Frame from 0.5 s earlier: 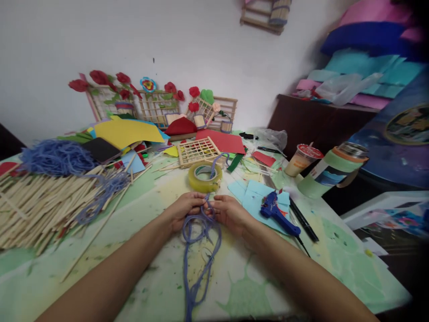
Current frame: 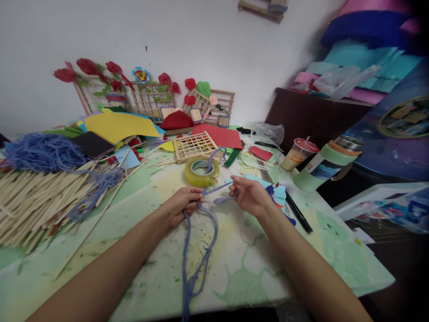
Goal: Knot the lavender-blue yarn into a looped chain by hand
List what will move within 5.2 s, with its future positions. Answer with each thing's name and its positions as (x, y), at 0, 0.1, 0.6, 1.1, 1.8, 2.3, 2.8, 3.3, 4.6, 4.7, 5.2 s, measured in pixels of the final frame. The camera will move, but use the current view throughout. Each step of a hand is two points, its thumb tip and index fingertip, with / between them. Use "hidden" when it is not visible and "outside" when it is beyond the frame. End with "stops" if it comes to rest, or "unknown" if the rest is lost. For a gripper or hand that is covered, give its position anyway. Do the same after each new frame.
lavender-blue yarn strands, partly braided: (200, 204) (199, 203) (202, 205) (202, 204) (202, 205) (203, 205) (207, 205) (209, 211) (206, 197) (206, 197) (205, 201)
left hand: (204, 197)/(204, 193) (204, 197)/(203, 192) (207, 196)/(206, 194) (207, 196)/(207, 195) (207, 197)/(206, 193) (204, 199)/(205, 196) (212, 208)/(209, 215) (222, 249)/(213, 254) (202, 191)/(203, 188) (205, 192)/(204, 187) (204, 199)/(203, 205)
right hand: (235, 180)/(235, 177) (257, 167)/(258, 167) (212, 195)/(212, 188) (204, 195)/(204, 202) (206, 195)/(206, 202) (208, 197)/(208, 202) (207, 198)/(210, 203) (207, 202)/(208, 206) stops

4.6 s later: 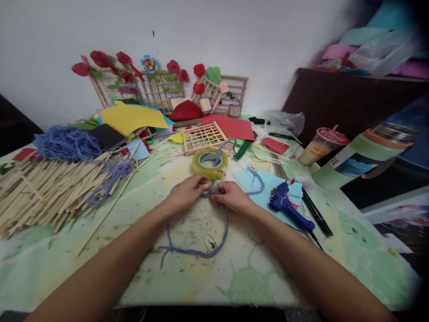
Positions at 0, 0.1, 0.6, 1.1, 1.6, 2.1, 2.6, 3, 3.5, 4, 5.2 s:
lavender-blue yarn strands, partly braided: (212, 191) (213, 190) (212, 194) (211, 195) (211, 193) (212, 193) (215, 195) (213, 192) (214, 197) stops
left hand: (208, 184)/(210, 181) (211, 185)/(212, 180) (211, 192)/(209, 198) (210, 196)/(213, 193) (214, 195)/(212, 190) (212, 194)/(213, 189) (213, 195)/(212, 189) (219, 201)/(218, 195) (215, 206)/(215, 201) (216, 213)/(223, 217) (212, 197)/(215, 191)
right hand: (214, 198)/(215, 203) (213, 198)/(215, 202) (213, 199)/(217, 203) (209, 204)/(213, 207) (208, 207)/(208, 209) (230, 169)/(227, 183) unknown

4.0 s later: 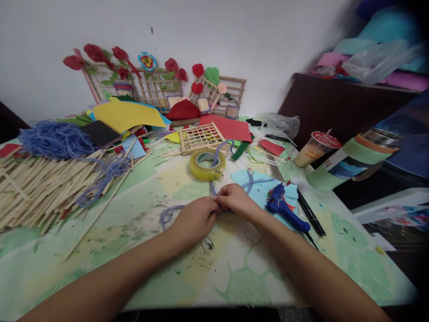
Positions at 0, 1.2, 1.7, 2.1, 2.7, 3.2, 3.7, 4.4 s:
left hand: (213, 214)/(221, 218) (210, 197)/(213, 192) (199, 180)/(199, 175) (186, 170)/(187, 166) (209, 185)/(209, 183) (214, 192)/(211, 200) (214, 194)/(211, 194) (214, 199)/(210, 192)
right hand: (216, 199)/(221, 205) (219, 202)/(221, 199) (220, 202)/(221, 200) (219, 202)/(221, 199) (220, 204)/(221, 200) (218, 207)/(219, 203) (212, 205)/(217, 212) (212, 195)/(213, 187)

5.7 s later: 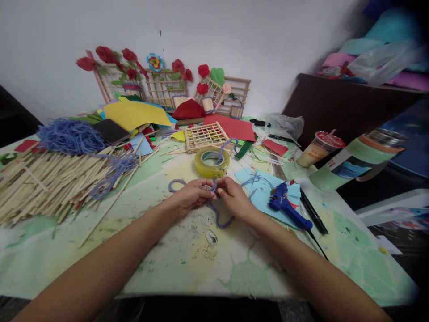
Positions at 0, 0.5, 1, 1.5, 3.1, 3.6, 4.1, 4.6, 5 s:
lavender-blue yarn strands, partly braided: (214, 191) (214, 188) (215, 193) (223, 198) (220, 194) (218, 199) (217, 197) (219, 195) (217, 199)
left hand: (217, 196)/(215, 187) (217, 196)/(216, 185) (214, 195)/(212, 199) (237, 286)/(232, 282) unknown
right hand: (219, 191)/(214, 185) (217, 188)/(217, 190) (220, 193)/(221, 199) (218, 195)/(221, 201) (217, 200)/(220, 204) (215, 195)/(219, 200) (212, 207)/(218, 213) (238, 173)/(238, 181) (260, 166)/(261, 160)

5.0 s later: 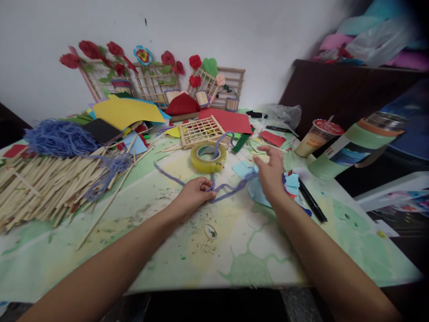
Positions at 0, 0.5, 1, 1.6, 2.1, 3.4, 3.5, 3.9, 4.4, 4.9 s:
lavender-blue yarn strands, partly braided: (214, 193) (213, 189) (211, 191) (211, 194) (212, 196) (212, 187) (212, 186) (218, 181) (216, 189) (212, 190)
left hand: (218, 193)/(214, 187) (218, 194)/(215, 186) (218, 197)/(215, 193) (214, 195)/(212, 197) (215, 199)/(214, 202) (206, 193)/(206, 200) (205, 192)/(204, 200) (191, 204)/(188, 216) unknown
right hand: (256, 157)/(258, 151) (221, 191)/(216, 177) (213, 189)/(216, 199) (215, 178)/(216, 189) (212, 182)/(215, 194) (222, 190)/(220, 191) (226, 188)/(223, 190) (260, 177)/(257, 182) (237, 179)/(237, 185) (212, 187)/(217, 192)

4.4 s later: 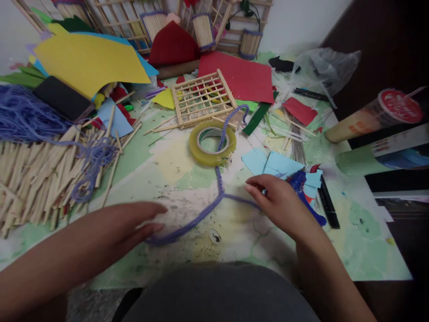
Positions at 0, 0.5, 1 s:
right hand: (248, 188)/(247, 190) (217, 190)/(222, 196) (214, 189)/(219, 200)

